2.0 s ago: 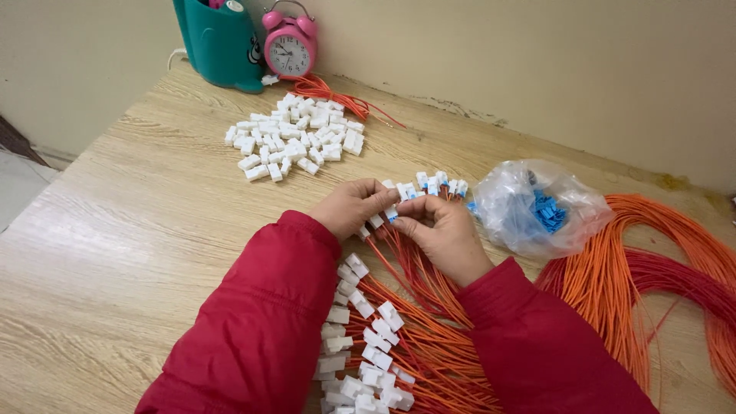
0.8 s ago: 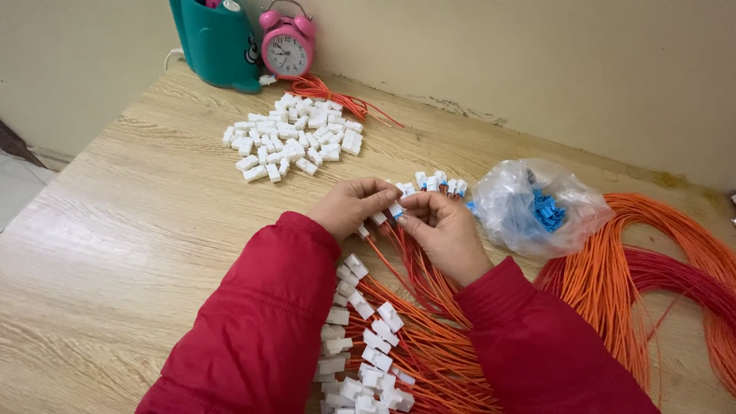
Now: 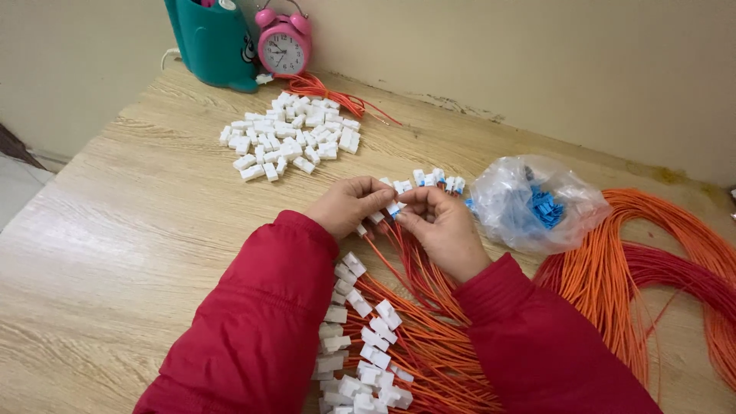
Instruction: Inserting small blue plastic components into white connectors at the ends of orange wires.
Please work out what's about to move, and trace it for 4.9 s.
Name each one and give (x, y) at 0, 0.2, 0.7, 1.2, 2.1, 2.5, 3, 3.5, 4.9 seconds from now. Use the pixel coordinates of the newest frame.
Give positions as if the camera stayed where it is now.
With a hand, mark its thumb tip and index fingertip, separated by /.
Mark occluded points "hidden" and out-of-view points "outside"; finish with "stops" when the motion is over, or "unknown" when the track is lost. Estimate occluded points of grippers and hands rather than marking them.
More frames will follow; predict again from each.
white connector on orange and red wires: (376, 216) (376, 216) (376, 216) (381, 212) (393, 210) stops
small blue plastic clip: hidden hidden hidden hidden hidden hidden (430, 199) hidden (391, 213)
left hand: (393, 195)/(393, 197) (392, 194)/(393, 196) (396, 200)/(392, 200) (394, 189)/(387, 183) (393, 201)/(400, 194) (392, 201)/(399, 192) (397, 200)/(401, 191) (396, 196)/(396, 197) (394, 200)/(395, 199)
right hand: (398, 216)/(399, 196) (398, 215)/(400, 195) (395, 213)/(399, 193) (391, 237)/(401, 225) (548, 214)/(547, 214) (568, 185)/(569, 181) (435, 206)/(437, 191) (397, 225)/(395, 224) (399, 212)/(399, 200)

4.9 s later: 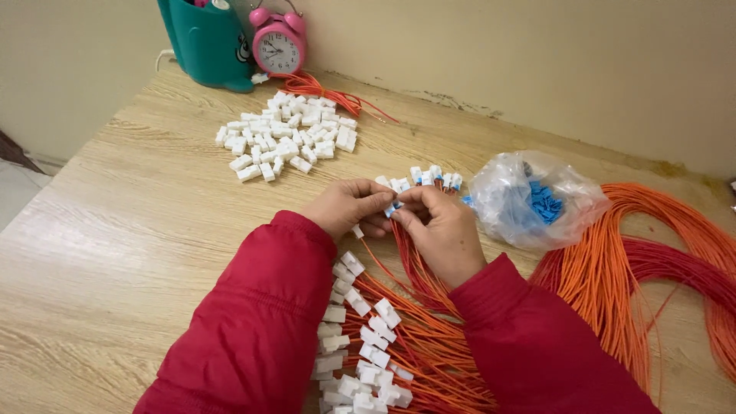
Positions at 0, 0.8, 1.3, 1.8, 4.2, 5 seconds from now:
white connector on orange and red wires: (357, 231) (377, 205) (387, 206) stops
left hand: (393, 198)/(394, 197) (375, 173)/(387, 185) (390, 200)/(396, 191) stops
right hand: (398, 211)/(398, 198) (397, 227)/(404, 234) (504, 182)/(506, 182) (532, 210)/(540, 204) unknown

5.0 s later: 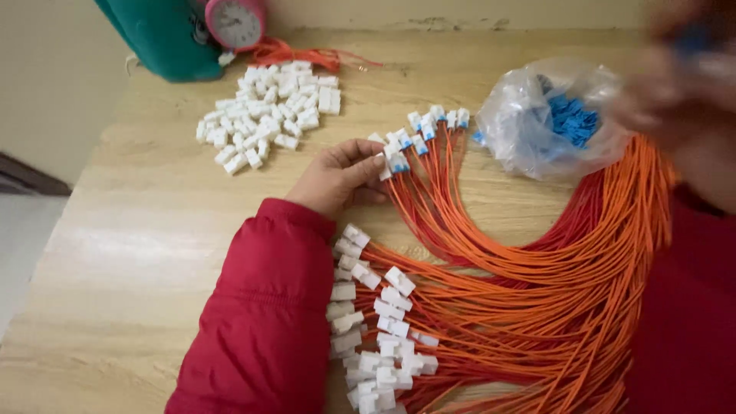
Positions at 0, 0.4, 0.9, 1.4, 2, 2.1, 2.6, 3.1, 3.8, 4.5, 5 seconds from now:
small blue plastic clip: hidden (426, 146) (425, 153) (425, 159) (413, 165) (407, 162) (397, 173) (395, 165) (394, 158) (390, 167) (387, 174)

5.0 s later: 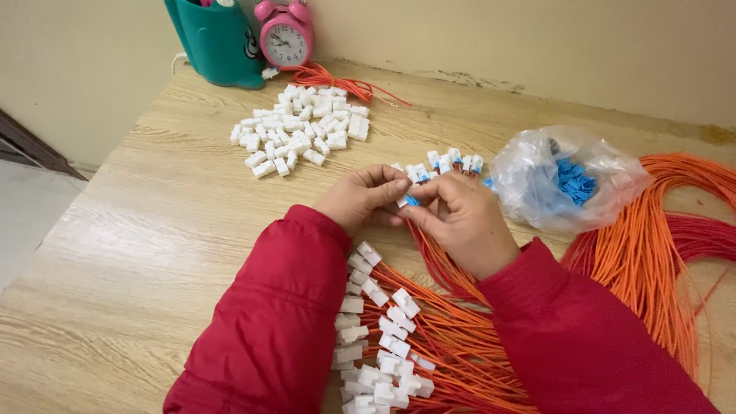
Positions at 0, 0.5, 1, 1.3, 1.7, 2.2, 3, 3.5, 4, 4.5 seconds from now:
white connector on orange and red wires: (401, 200) (407, 194) (408, 195) (408, 195) (409, 197) (409, 196) (411, 198) (410, 199) (412, 191) (412, 190)
right hand: (406, 208)/(412, 194) (409, 222)/(414, 207) (410, 216)/(417, 203) (409, 211)/(415, 199) (415, 204)/(415, 187) (412, 203)/(418, 193) (417, 199)/(418, 185) (418, 200)/(421, 186) (401, 220)/(404, 213) (398, 255)/(406, 256)

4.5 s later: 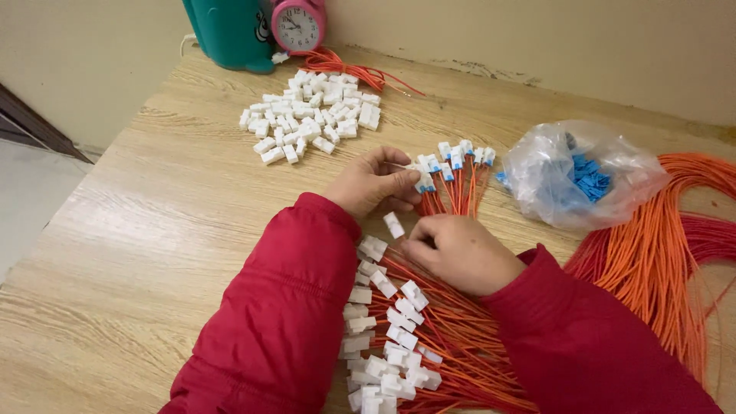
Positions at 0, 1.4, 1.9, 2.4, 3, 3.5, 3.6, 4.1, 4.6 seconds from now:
white connector on orange and red wires: (393, 225) (421, 200) stops
small blue plastic clip: hidden (441, 190) (428, 209) (421, 213) (419, 217) (434, 205) (430, 214) stops
left hand: (418, 177)/(412, 165) (423, 193)/(427, 182) (423, 194)/(425, 185) stops
right hand: (408, 245)/(415, 247) (443, 198)/(439, 180) (429, 217)/(432, 205) (431, 220)/(432, 214) (427, 215)/(412, 209) (436, 210)/(427, 197) (435, 217)/(427, 202) stops

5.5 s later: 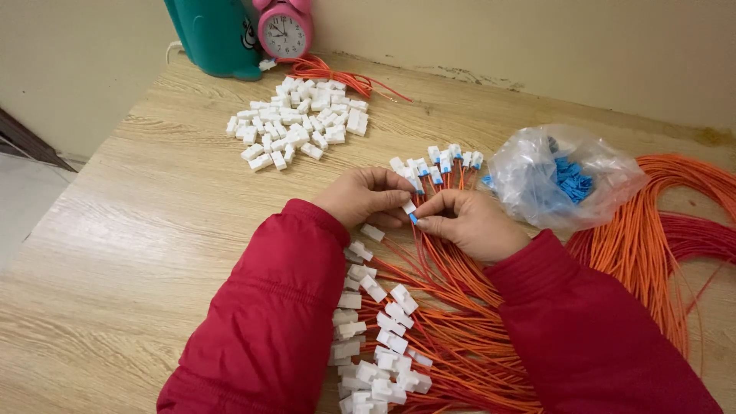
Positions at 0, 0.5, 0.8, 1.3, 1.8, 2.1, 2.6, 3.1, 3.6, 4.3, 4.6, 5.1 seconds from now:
white connector on orange and red wires: (409, 207) (409, 207) (411, 206) (410, 204) (414, 201) (437, 192) (437, 192) (437, 192) (437, 192) (437, 192) (437, 192) hidden
white connector on orange and red wires: (371, 232) (371, 232) (371, 232) (371, 232) (377, 229) (406, 202) (402, 201) (405, 200) (409, 199) (407, 199) (411, 200) (414, 202)
small blue plastic clip: (414, 217) (414, 214) (414, 212) (413, 209) (417, 209) (439, 200) (439, 200) (439, 200) (439, 200) (439, 200) (439, 200) hidden
small blue plastic clip: hidden hidden hidden hidden hidden hidden hidden hidden hidden (562, 142) (484, 172) hidden
right hand: (416, 223)/(418, 210) (414, 219)/(417, 201) (416, 215)/(419, 197) (414, 209)/(420, 189) (402, 252)/(417, 244) (421, 228)/(436, 234) (450, 196)/(449, 198) (566, 179)/(568, 170) (575, 168)/(578, 172) (559, 149)/(566, 138) (487, 171)/(482, 157) (429, 211)/(425, 207)

